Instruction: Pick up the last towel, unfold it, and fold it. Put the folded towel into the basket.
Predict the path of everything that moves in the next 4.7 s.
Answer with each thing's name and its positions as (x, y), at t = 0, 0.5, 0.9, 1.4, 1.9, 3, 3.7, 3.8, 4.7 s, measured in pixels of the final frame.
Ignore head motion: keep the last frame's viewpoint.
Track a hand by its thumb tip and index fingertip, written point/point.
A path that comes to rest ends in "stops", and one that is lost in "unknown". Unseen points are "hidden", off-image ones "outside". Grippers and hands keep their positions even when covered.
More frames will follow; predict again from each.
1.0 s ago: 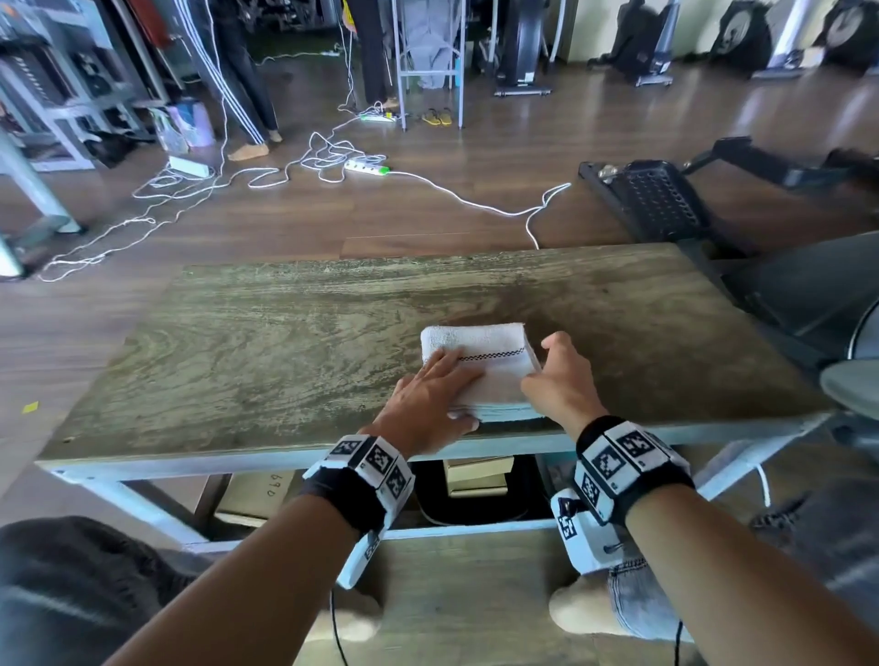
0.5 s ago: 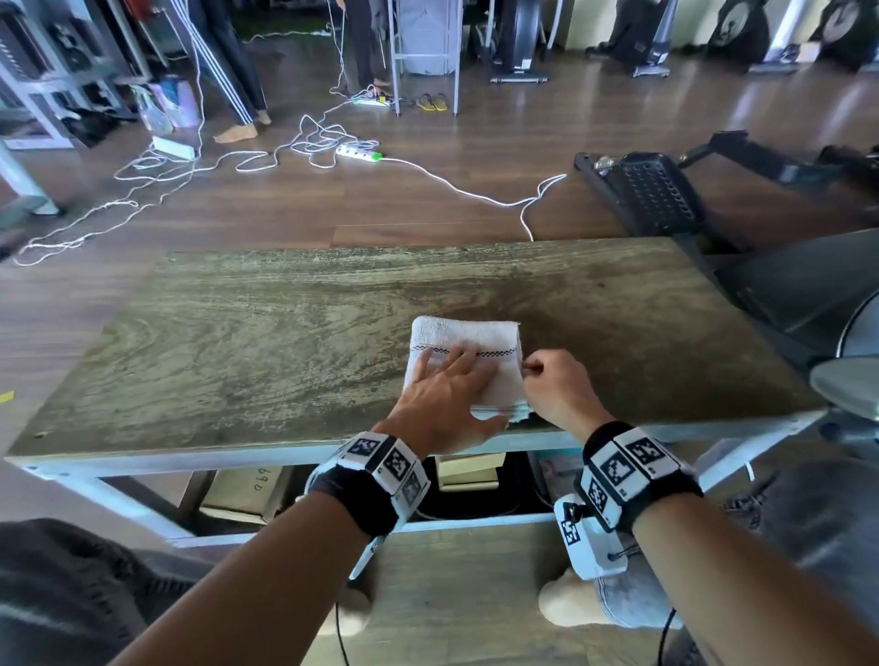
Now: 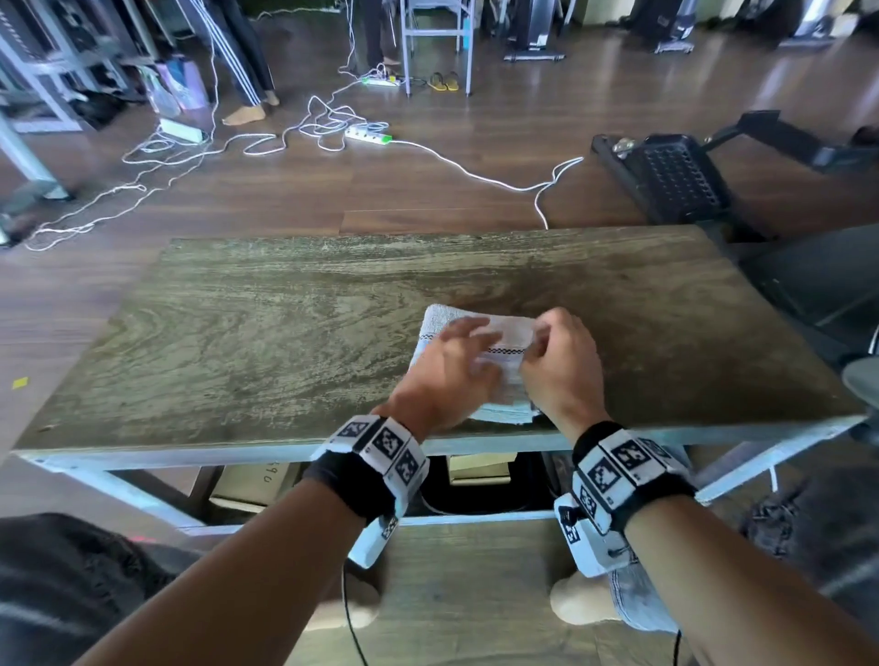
white towel with checkered stripe: (483, 363) (474, 361) (469, 366) (470, 370) (464, 385) (123, 388) outside outside outside
left hand: (495, 363)/(504, 346) (472, 334)/(464, 305) (458, 339)/(453, 306) (437, 348)/(431, 313) (426, 364)/(406, 350) (32, 362)/outside outside outside outside
right hand: (540, 343)/(536, 334) (479, 339)/(497, 307) (485, 343)/(510, 310) (507, 349)/(544, 323) (499, 363)/(525, 348) (226, 351)/(231, 284) outside outside outside

